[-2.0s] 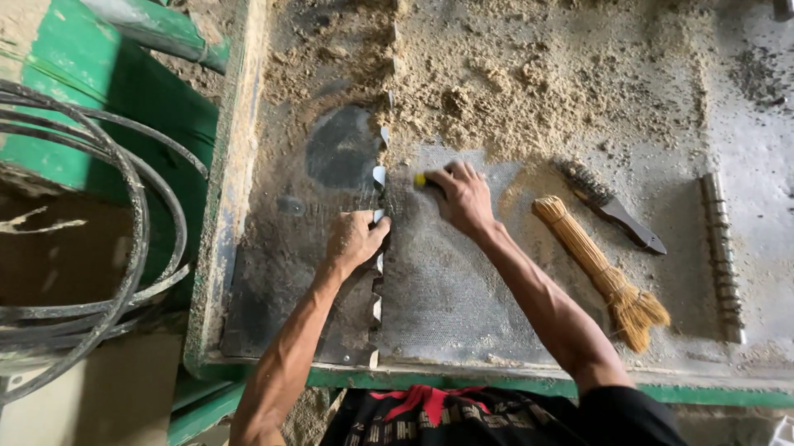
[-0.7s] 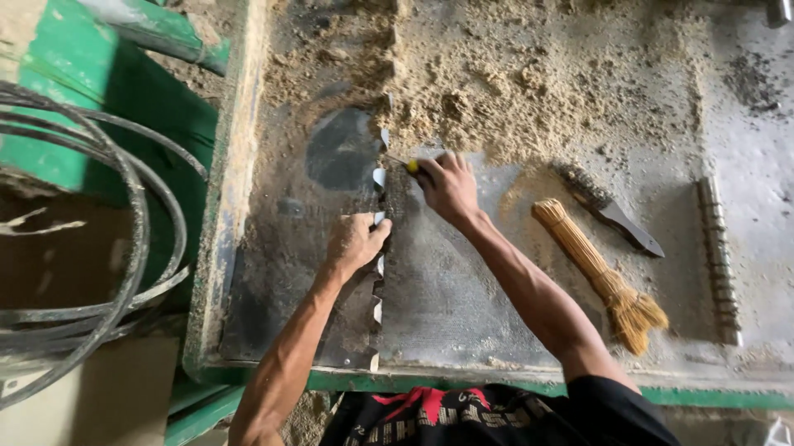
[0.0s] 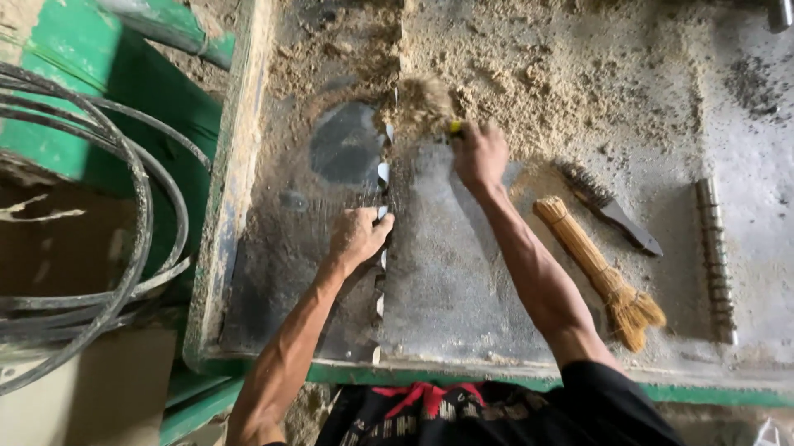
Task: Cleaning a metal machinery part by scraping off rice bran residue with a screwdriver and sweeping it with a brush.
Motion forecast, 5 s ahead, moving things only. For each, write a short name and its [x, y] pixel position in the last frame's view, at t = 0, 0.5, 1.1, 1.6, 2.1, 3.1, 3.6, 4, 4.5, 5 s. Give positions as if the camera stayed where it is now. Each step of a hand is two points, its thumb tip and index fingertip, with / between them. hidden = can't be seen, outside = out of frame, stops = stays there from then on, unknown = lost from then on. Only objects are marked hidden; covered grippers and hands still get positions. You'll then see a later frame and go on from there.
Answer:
screwdriver with yellow and black handle: [455, 126] [446, 151] [449, 171] [442, 197] [437, 203] [462, 190] [476, 203] [426, 227] [391, 226] [361, 251]
left hand: [392, 218]/[382, 226] [393, 219]/[386, 229] [392, 221]/[383, 231] [392, 220]/[386, 223] [390, 217]/[386, 218] [387, 206]/[374, 222] [370, 192]/[382, 191] [372, 175]/[368, 145] [370, 182]/[373, 167] [399, 217]/[404, 208]
right hand: [458, 141]/[459, 146] [448, 158]/[442, 158] [453, 181]/[452, 173] [446, 198]/[444, 190] [443, 202]/[442, 197] [471, 203]/[472, 188] [482, 221]/[484, 204] [429, 251]/[435, 228] [390, 258]/[396, 222] [352, 259]/[354, 243]

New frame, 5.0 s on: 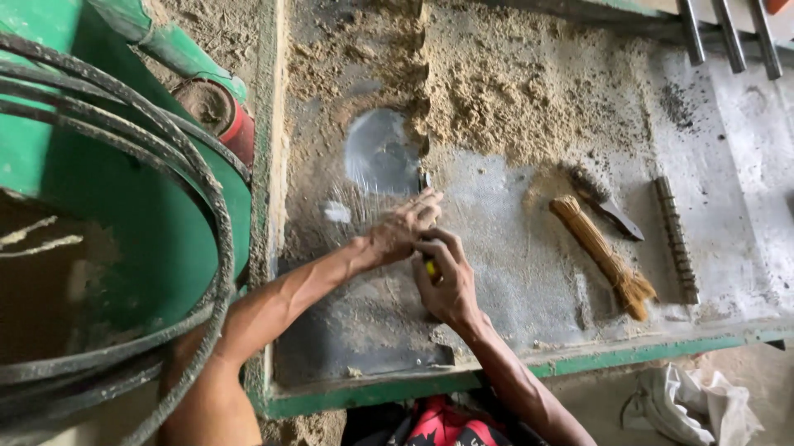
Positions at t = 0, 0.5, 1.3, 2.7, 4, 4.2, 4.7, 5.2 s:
screwdriver with yellow and black handle: [429, 248] [419, 244] [417, 235] [419, 205] [427, 199] [427, 191] [425, 180] [496, 215]
left hand: [427, 216]/[432, 207] [425, 233]/[429, 205] [420, 225]/[433, 211] [424, 208]/[431, 187] [433, 208]/[431, 184] [429, 207]/[429, 184] [436, 197]/[429, 159] [427, 187]/[431, 157]
right hand: [418, 258]/[420, 241] [399, 246]/[406, 241] [397, 231]/[411, 232] [396, 210]/[411, 211] [395, 212]/[410, 212] [392, 212]/[406, 210] [399, 210]/[412, 191] [485, 231]/[493, 220]

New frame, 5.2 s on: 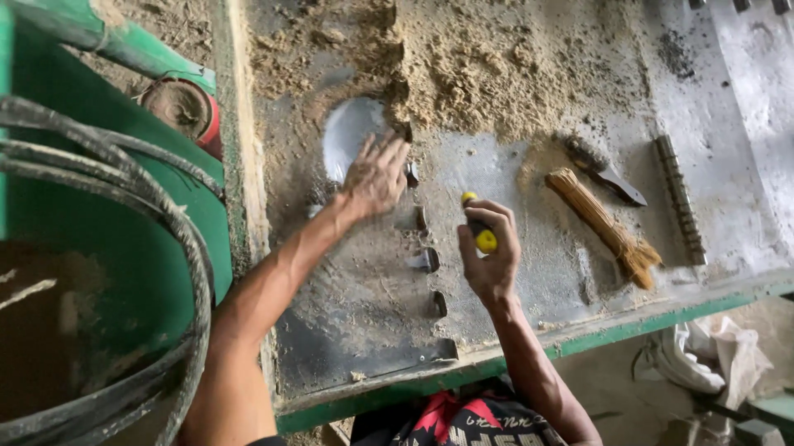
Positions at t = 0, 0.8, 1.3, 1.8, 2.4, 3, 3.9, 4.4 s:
screwdriver with yellow and black handle: [473, 208] [407, 179] [395, 172] [395, 177] [399, 187] stops
left hand: [402, 180]/[402, 147] [398, 172]/[394, 150] [391, 174]/[387, 144] [399, 166]/[398, 153] [394, 170]/[380, 180] [399, 166]/[397, 185] stops
right hand: [463, 226]/[469, 213] [394, 216]/[393, 204] [382, 209]/[380, 204] [375, 214]/[378, 193] [366, 217]/[376, 203] [360, 226]/[363, 214] [360, 229]/[372, 221] [361, 232]/[372, 217]

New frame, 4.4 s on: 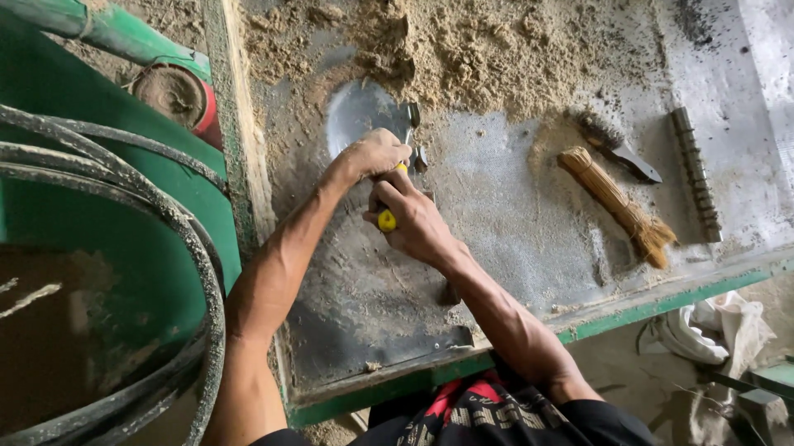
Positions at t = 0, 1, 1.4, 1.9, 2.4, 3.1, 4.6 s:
screwdriver with yellow and black handle: [401, 168] [483, 207] [477, 213] [434, 170] [442, 173] [439, 174] [449, 181]
left hand: [405, 151]/[401, 164] [404, 148]/[405, 111] [392, 130]/[384, 96] [391, 149]/[387, 112] stops
right hand: [367, 217]/[377, 202] [502, 234]/[488, 216] [476, 240]/[480, 203] [439, 189]/[431, 170] [449, 189]/[442, 168] [443, 180]/[436, 160] [460, 193]/[447, 174]

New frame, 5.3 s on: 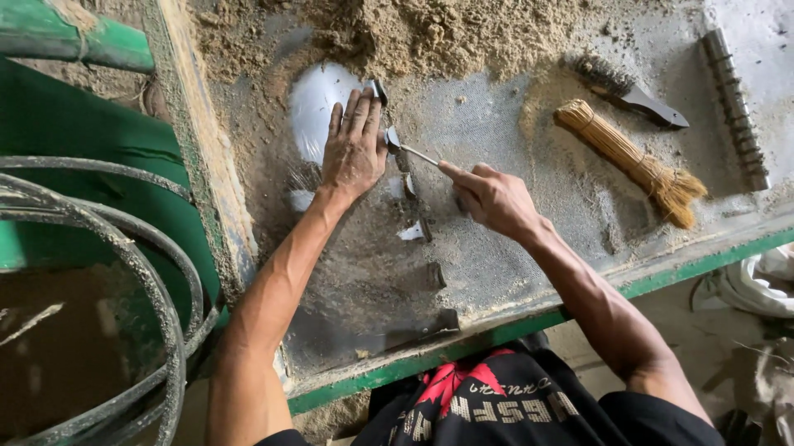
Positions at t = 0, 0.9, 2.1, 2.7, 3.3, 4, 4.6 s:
screwdriver with yellow and black handle: [448, 170] [439, 164] [458, 146] [455, 160] [467, 113] [420, 82] [416, 60]
left hand: [381, 136]/[373, 96] [382, 135]/[372, 98] [381, 139]/[372, 101] [381, 132]/[372, 93] [380, 131]/[373, 91] [371, 106]/[355, 71] [367, 102]/[360, 71]
right hand: [456, 185]/[441, 167] [447, 176]/[433, 158] [467, 157]/[452, 140] [464, 174]/[448, 158] [475, 128]/[463, 108] [427, 94]/[411, 72] [425, 78]/[408, 58]

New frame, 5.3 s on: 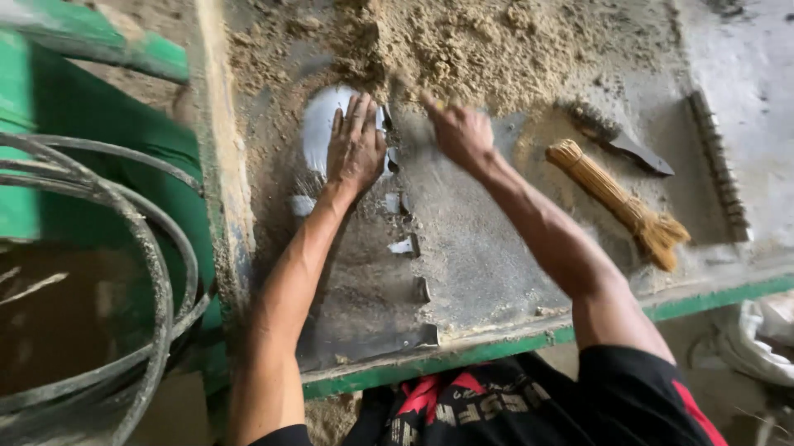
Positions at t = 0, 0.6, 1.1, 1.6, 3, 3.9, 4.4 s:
screwdriver with yellow and black handle: [428, 103] [441, 130] [446, 122] [449, 134] [329, 199] [326, 188] [326, 185]
left hand: [373, 125]/[367, 97] [381, 127]/[377, 100] [386, 122]/[386, 101] [384, 117]/[377, 84] [335, 188]/[314, 150] [319, 171]/[312, 145] [320, 179]/[310, 151]
right hand: [435, 114]/[415, 89] [437, 138]/[422, 116] [443, 127]/[425, 104] [453, 162]/[449, 115] [338, 218]/[323, 174] [332, 199]/[320, 162] [333, 197]/[317, 155]

